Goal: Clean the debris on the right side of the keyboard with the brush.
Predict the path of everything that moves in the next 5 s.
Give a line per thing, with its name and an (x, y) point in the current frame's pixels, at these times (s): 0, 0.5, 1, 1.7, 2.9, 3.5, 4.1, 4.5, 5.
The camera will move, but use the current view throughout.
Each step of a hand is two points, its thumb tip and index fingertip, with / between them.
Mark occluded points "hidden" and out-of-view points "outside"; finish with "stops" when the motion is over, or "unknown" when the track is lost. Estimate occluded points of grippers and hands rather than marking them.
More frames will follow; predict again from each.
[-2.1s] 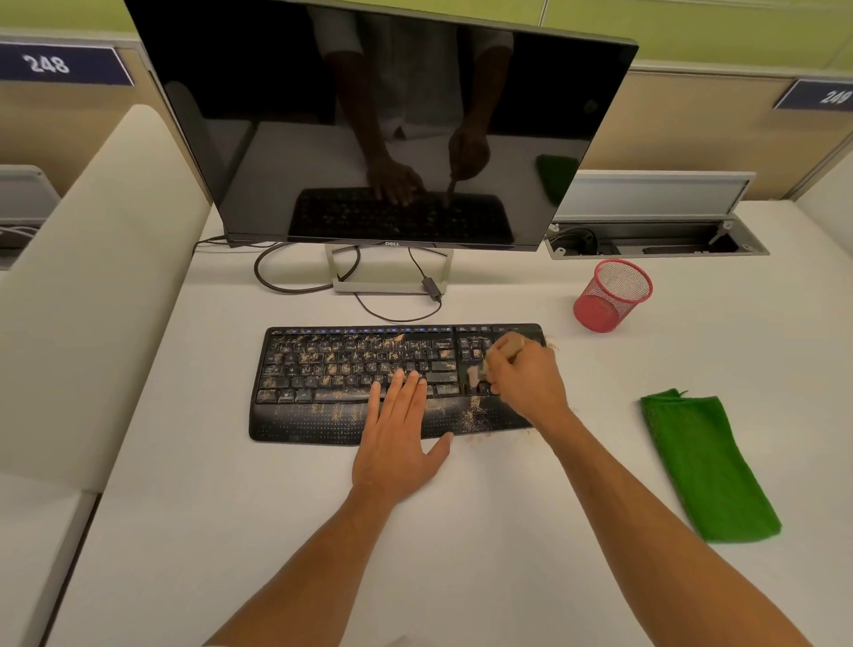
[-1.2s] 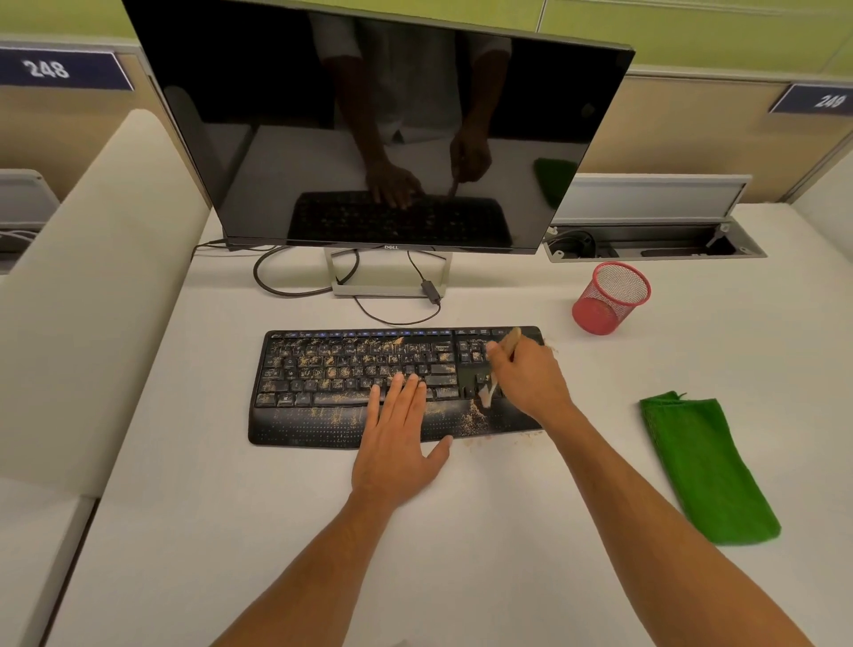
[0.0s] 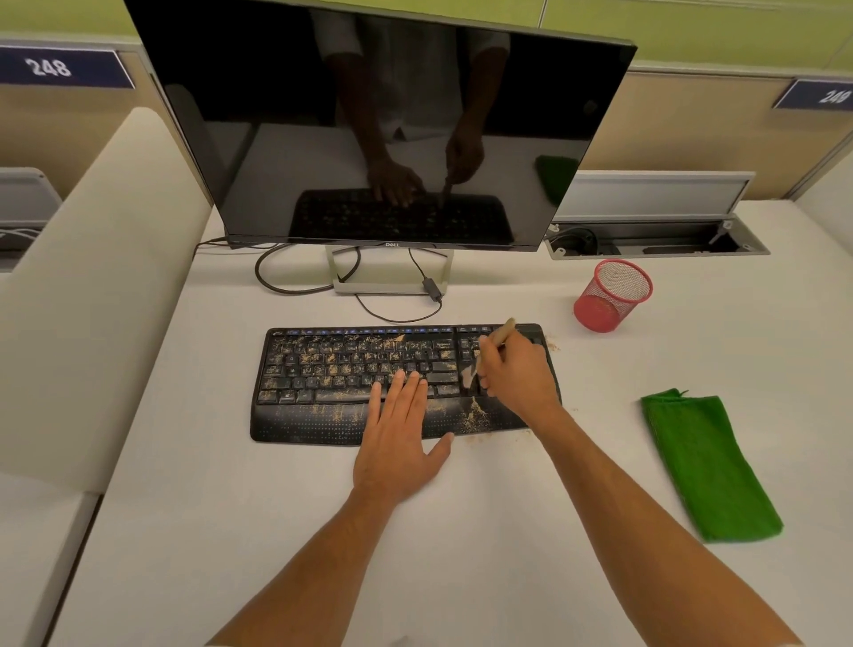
small wooden-handled brush: (488, 351) (518, 338) (521, 347) (516, 347) (527, 373) (510, 340) (483, 319) (498, 325) (481, 303)
right hand: (483, 335)/(485, 362) (527, 314)/(513, 352) (526, 322)/(523, 353) (520, 329)/(513, 358) (533, 347)/(531, 378) (510, 325)/(507, 350) (480, 305)/(482, 322) (497, 317)/(496, 330) (479, 297)/(479, 310)

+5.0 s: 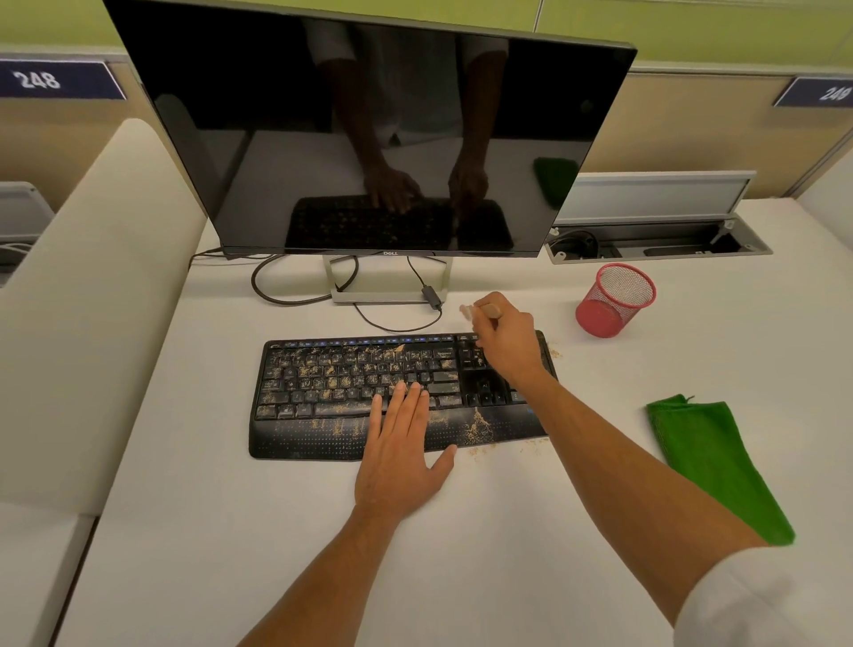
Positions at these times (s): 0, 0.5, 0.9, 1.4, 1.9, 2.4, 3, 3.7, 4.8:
small wooden-handled brush: (482, 312) (475, 310) (493, 307) (491, 329) (493, 345) (506, 340) (505, 311) (524, 312) (489, 322)
right hand: (480, 306)/(480, 319) (475, 306)/(470, 315) (495, 299)/(490, 310) (494, 318)/(490, 342) (495, 324)/(494, 353) (510, 320)/(507, 347) (503, 307)/(497, 318) (521, 307)/(514, 314) (491, 312)/(480, 324)

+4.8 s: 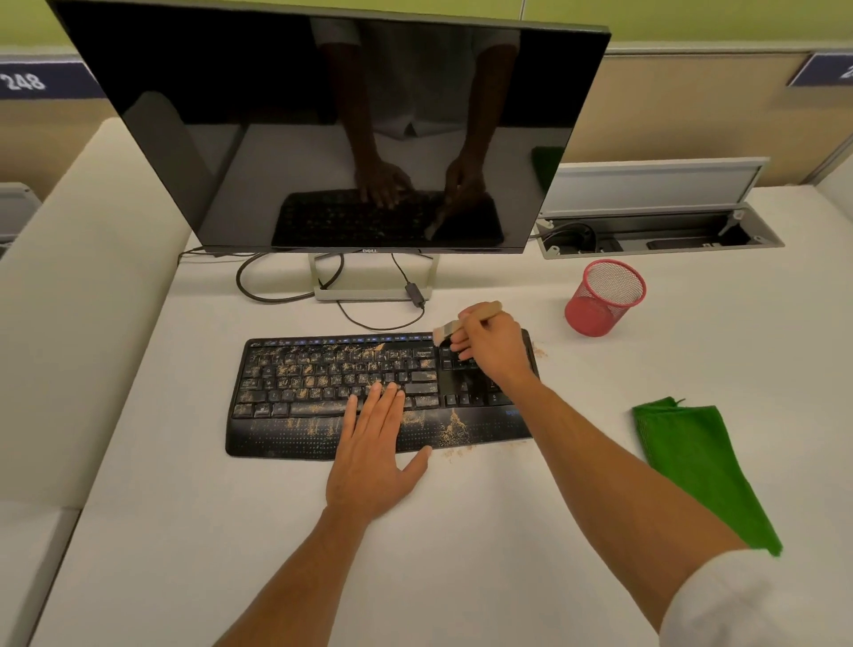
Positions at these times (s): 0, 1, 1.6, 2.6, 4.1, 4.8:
small wooden-handled brush: (467, 321) (461, 308) (459, 314) (502, 324) (491, 347) (464, 373)
right hand: (469, 312)/(457, 324) (460, 305)/(449, 313) (466, 304)/(455, 321) (510, 298)/(500, 328) (489, 328)/(492, 357) (458, 360)/(459, 379)

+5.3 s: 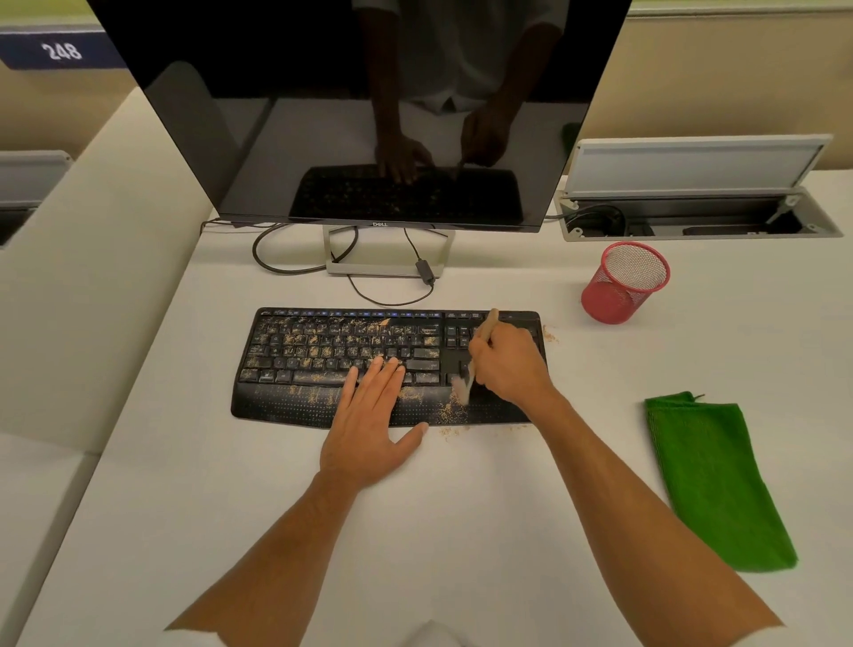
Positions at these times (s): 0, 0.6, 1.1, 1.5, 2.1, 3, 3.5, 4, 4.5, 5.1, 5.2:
small wooden-handled brush: (476, 355) (478, 335) (469, 300) (481, 291) (462, 309) (487, 305) (491, 286) (484, 323) (489, 294) (504, 292) (504, 299)
right hand: (480, 323)/(480, 366) (481, 313)/(479, 348) (471, 281)/(477, 288) (480, 286)/(481, 299) (462, 298)/(461, 310) (491, 287)/(485, 300) (491, 284)/(488, 289) (486, 295)/(489, 333) (494, 280)/(486, 308) (514, 274)/(499, 301) (515, 278)/(496, 313)

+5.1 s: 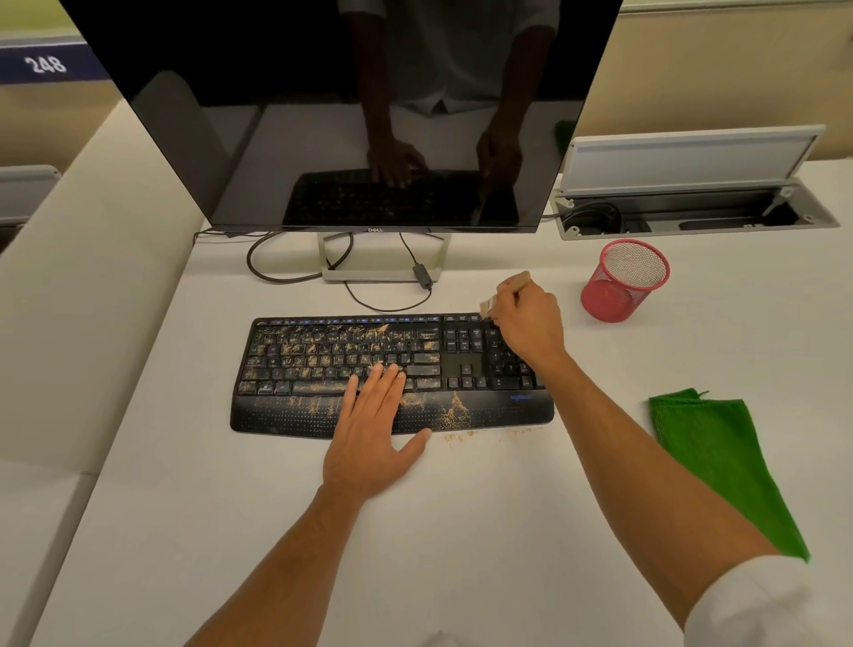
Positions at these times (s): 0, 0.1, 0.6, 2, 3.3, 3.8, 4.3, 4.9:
small wooden-handled brush: (504, 295) (504, 302) (508, 353) (480, 436) (462, 419) (464, 414) (467, 396) (497, 399)
right hand: (513, 276)/(499, 303) (515, 281)/(497, 316) (519, 337)/(504, 372) (488, 433)/(480, 425) (456, 418)/(454, 412) (461, 420)/(457, 412) (459, 395)/(452, 396) (490, 396)/(484, 400)

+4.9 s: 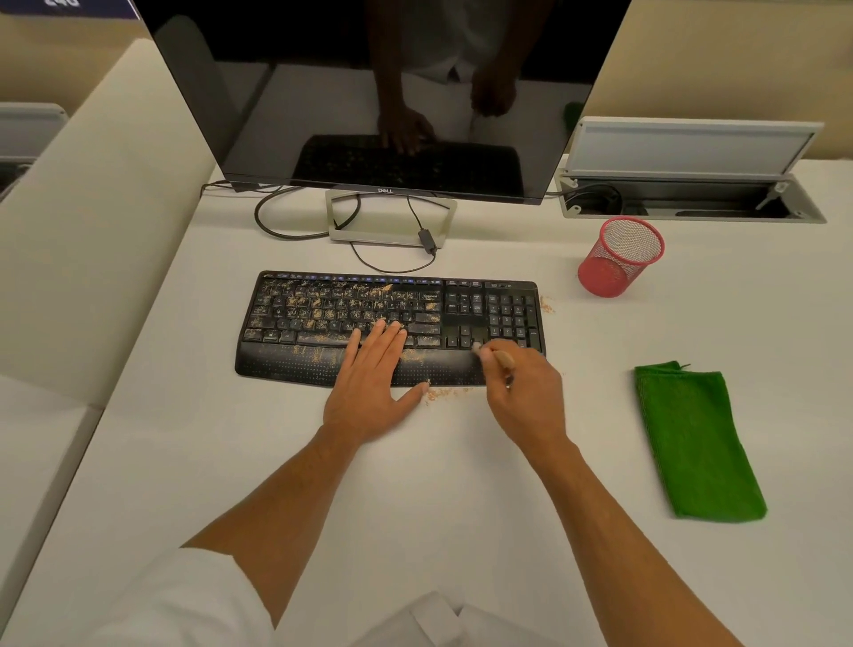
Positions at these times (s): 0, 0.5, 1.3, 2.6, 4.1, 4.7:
small wooden-handled brush: (494, 355) (473, 376) (541, 373) (474, 346) (449, 275) (458, 277)
right hand: (488, 351)/(481, 355) (475, 364)/(463, 370) (533, 370)/(527, 367) (472, 340)/(466, 346) (448, 263)/(446, 282) (459, 264)/(452, 284)

